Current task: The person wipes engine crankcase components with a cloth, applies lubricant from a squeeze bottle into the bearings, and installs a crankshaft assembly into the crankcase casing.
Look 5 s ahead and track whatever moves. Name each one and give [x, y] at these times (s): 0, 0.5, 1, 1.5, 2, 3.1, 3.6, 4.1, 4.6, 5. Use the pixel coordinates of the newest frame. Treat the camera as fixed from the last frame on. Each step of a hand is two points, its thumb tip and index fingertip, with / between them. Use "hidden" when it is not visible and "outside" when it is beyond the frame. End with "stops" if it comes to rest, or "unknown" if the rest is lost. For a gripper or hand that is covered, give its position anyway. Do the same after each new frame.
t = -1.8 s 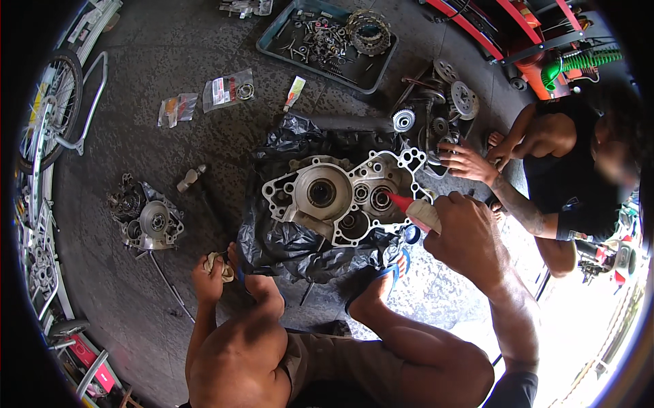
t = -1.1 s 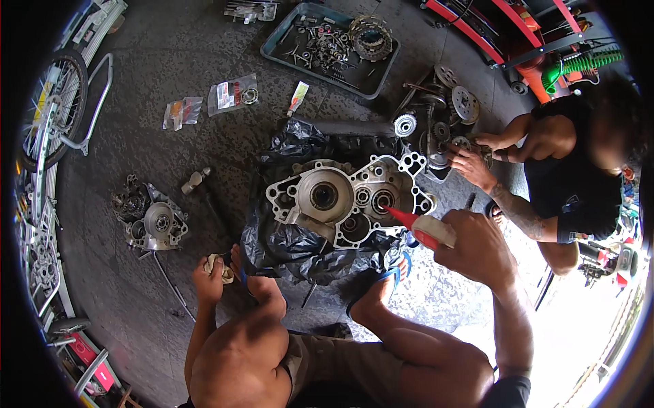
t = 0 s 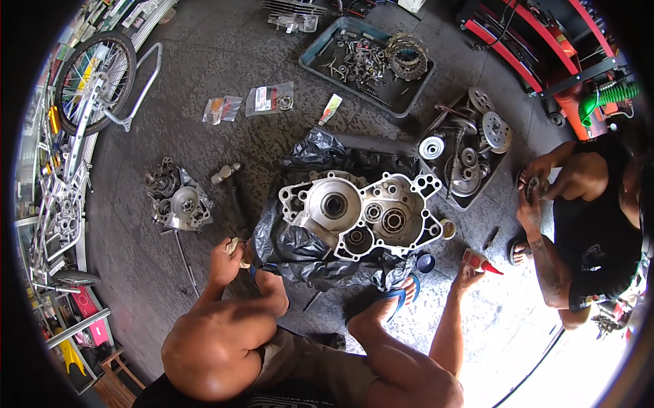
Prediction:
crumpled beige rag: [238, 251] [243, 233] [232, 237] [230, 237] [230, 236] stops
left hand: [241, 244]/[238, 248] [249, 231]/[247, 234] [234, 228]/[236, 233] [229, 227]/[232, 232] [230, 226]/[234, 231] stops
right hand: [467, 263]/[481, 265] [413, 240]/[414, 238] [405, 229]/[410, 230] [406, 229]/[404, 232] [404, 228]/[409, 233] [411, 236]/[415, 238] [406, 232]/[402, 227] [395, 232]/[386, 225] [385, 236]/[381, 218] [391, 269]/[375, 244]

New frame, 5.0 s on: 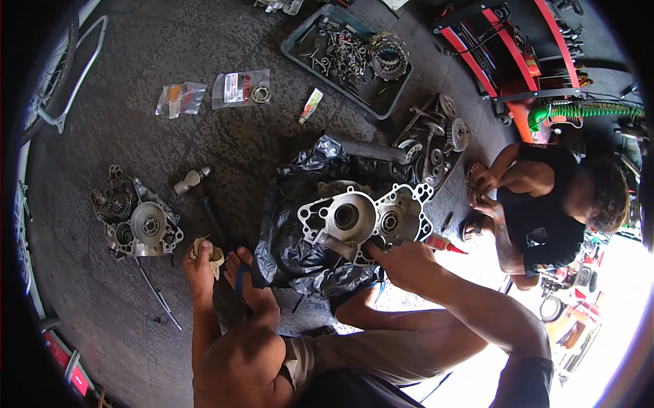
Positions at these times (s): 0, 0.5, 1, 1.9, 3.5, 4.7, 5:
crumpled beige rag: [209, 254] [210, 254] [211, 255] [209, 255] [207, 256] [195, 279] [187, 284]
left hand: [205, 241]/[208, 244] [206, 239]/[209, 242] [203, 241]/[207, 243] [205, 241]/[207, 244] [204, 244]/[208, 246] [203, 264]/[204, 268] [201, 258]/[184, 256]
right hand: [389, 264]/[369, 243] [383, 268]/[369, 244] [398, 227]/[400, 227] [397, 230]/[397, 231] [405, 219]/[398, 212] [365, 226]/[357, 213] [373, 237]/[367, 225]

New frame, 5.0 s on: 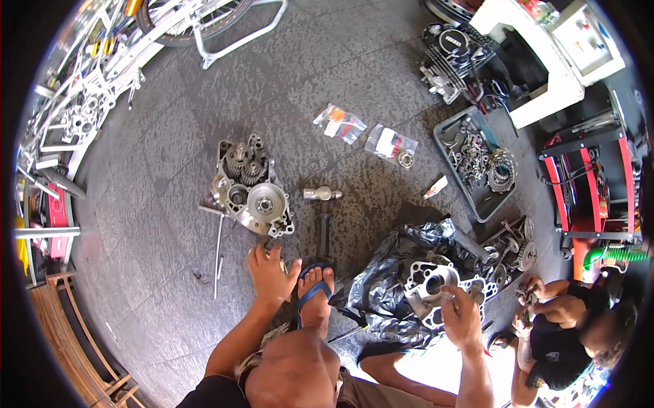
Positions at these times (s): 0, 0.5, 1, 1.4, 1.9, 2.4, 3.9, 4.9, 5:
steel ball bearing: [406, 159] [406, 159] [425, 190] [423, 271] [386, 338] [432, 286] stops
ball-peen hammer: [324, 213] [324, 213] [324, 213] [324, 213] [324, 213] [324, 213] [303, 210] [322, 211] [332, 213]
metal T-handle wrench: [218, 253] [218, 253] [218, 253] [218, 253] [218, 253] [218, 253] [175, 288] [222, 297] [228, 296]
left hand: [295, 257]/[280, 247] [389, 182]/[387, 170] [415, 174]/[430, 189] [412, 263]/[438, 269] [380, 325]/[394, 329] [359, 302]/[374, 313] [155, 239]/[150, 235] [215, 250]/[217, 251] [221, 249]/[224, 257]
right hand: [446, 306]/[444, 297] [443, 345]/[442, 329] [451, 338]/[453, 326] [430, 312]/[449, 294] [380, 344]/[403, 322] [425, 293]/[441, 277] [295, 222]/[302, 235] [311, 209]/[302, 223] [314, 226]/[311, 232]

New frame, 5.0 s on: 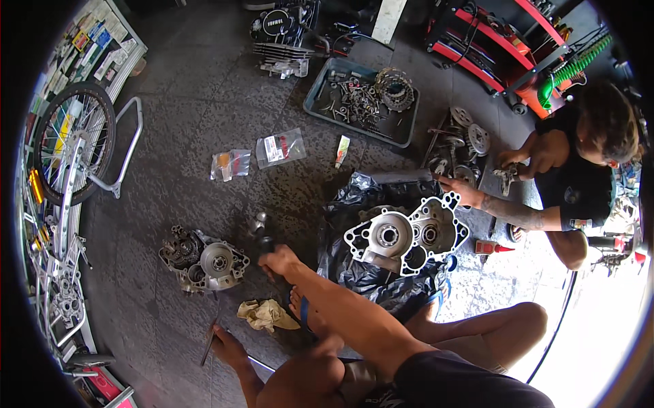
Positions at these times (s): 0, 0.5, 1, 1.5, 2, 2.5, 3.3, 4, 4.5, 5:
ball-peen hammer: [264, 239] [411, 259] [399, 256] [402, 235] [394, 244] [394, 242] [395, 258] [399, 233] [398, 249] [390, 234]
metal T-handle wrench: [248, 357] [252, 302] [261, 303] [266, 305] [269, 307] [279, 300] [280, 299] [335, 210] stops
left hand: [213, 326]/[223, 330] [261, 295]/[259, 282] [271, 297]/[270, 284] [274, 297]/[273, 286] [280, 301]/[280, 288] [292, 295]/[290, 280] [297, 291]/[293, 276] [351, 201]/[339, 213] [342, 204]/[338, 208] [342, 208]/[339, 209]
right hand: [260, 259]/[264, 265] [401, 279]/[409, 284] [392, 277]/[403, 278] [396, 262]/[403, 266] [388, 267]/[398, 272] [388, 271]/[398, 276] [388, 281]/[396, 284] [388, 260]/[395, 269] [391, 275]/[396, 281] [382, 255]/[390, 268]

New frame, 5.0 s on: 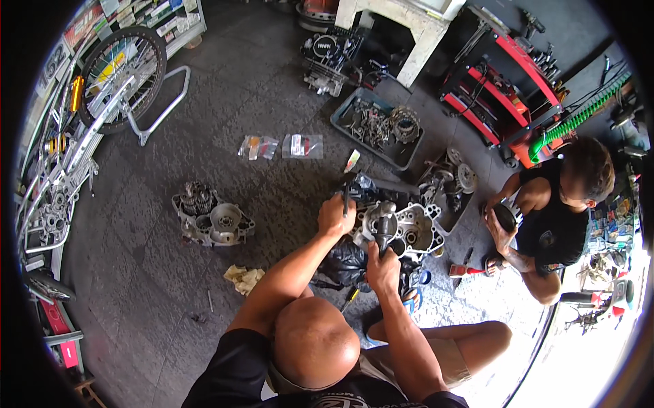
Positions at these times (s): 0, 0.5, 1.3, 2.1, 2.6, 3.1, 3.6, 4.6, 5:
ball-peen hammer: [383, 230] [392, 243] [393, 246] [384, 246] [383, 230] [372, 255] [295, 220] [272, 225] [272, 225]
metal T-handle wrench: [344, 201] [344, 199] [343, 199] [343, 199] [344, 199] [301, 198] [210, 280] [245, 267] [245, 267]
left hand: [349, 200]/[346, 203] [349, 199]/[344, 202] [350, 199]/[345, 201] [349, 199]/[345, 201] [348, 200]/[344, 202] [309, 190]/[304, 197] [215, 279]/[209, 280] [275, 293]/[264, 283] [372, 314]/[358, 292]
right hand: [374, 242]/[377, 259] [379, 254]/[380, 268] [374, 262]/[374, 278] [371, 261]/[372, 274] [372, 246]/[375, 261] [358, 274]/[363, 285] [278, 246]/[305, 224] [381, 237]/[380, 237] [438, 260]/[434, 259]

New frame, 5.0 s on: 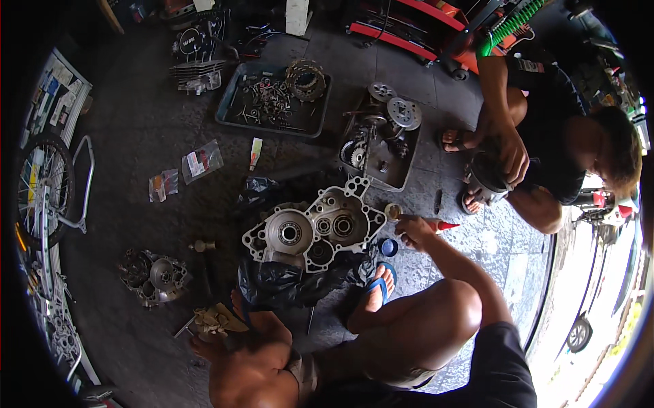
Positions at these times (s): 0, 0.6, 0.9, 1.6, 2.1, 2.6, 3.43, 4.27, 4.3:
left hand: [300, 358]/[281, 333] [304, 357]/[276, 328] [306, 366]/[290, 358] [216, 329]/[206, 326] [215, 336]/[207, 333] [211, 335]/[204, 332] [205, 334]/[198, 331] stops
right hand: [400, 224]/[395, 223] [392, 209]/[389, 211] [388, 210]/[385, 214] [323, 240]/[310, 228] [314, 244]/[305, 229] [318, 238]/[309, 229] [357, 227]/[350, 226] [359, 228]/[352, 225] [356, 228]/[347, 222]

